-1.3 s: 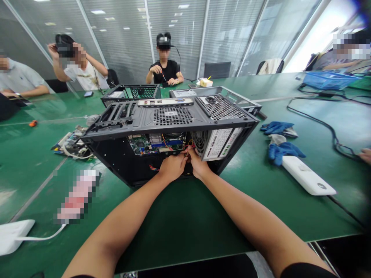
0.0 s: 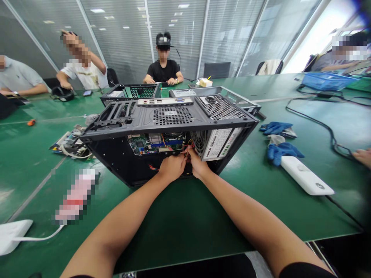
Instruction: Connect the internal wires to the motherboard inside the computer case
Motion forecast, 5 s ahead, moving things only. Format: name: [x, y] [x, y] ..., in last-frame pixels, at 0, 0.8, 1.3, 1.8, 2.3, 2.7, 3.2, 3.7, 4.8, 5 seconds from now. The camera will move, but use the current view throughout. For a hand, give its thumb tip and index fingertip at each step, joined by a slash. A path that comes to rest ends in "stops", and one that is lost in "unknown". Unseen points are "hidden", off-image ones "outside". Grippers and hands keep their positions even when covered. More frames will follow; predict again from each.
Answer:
left hand: [184, 160]/[184, 155] [186, 159]/[185, 165] [184, 160]/[182, 159] [185, 158]/[184, 160] [184, 158]/[186, 161] [184, 157]/[186, 164] [184, 159]/[183, 157] [184, 158]/[184, 160] stops

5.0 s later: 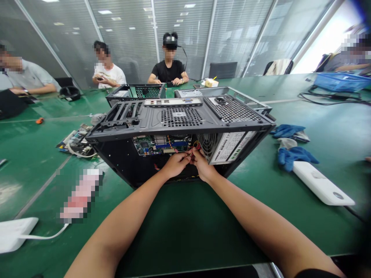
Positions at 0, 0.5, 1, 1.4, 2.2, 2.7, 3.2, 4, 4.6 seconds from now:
left hand: [190, 158]/[191, 163] [189, 159]/[191, 165] [189, 160]/[187, 157] [188, 160]/[187, 158] [189, 160]/[188, 158] [189, 160]/[186, 158] [189, 159]/[188, 164] [189, 160]/[188, 159] [189, 161]/[189, 161]

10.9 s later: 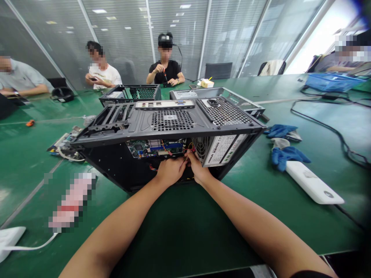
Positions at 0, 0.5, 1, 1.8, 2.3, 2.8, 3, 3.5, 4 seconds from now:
bundle of multicolored power wires: [187, 158] [187, 157] [186, 157] [187, 157] [182, 164] [183, 162] [184, 161] [186, 158] [185, 157]

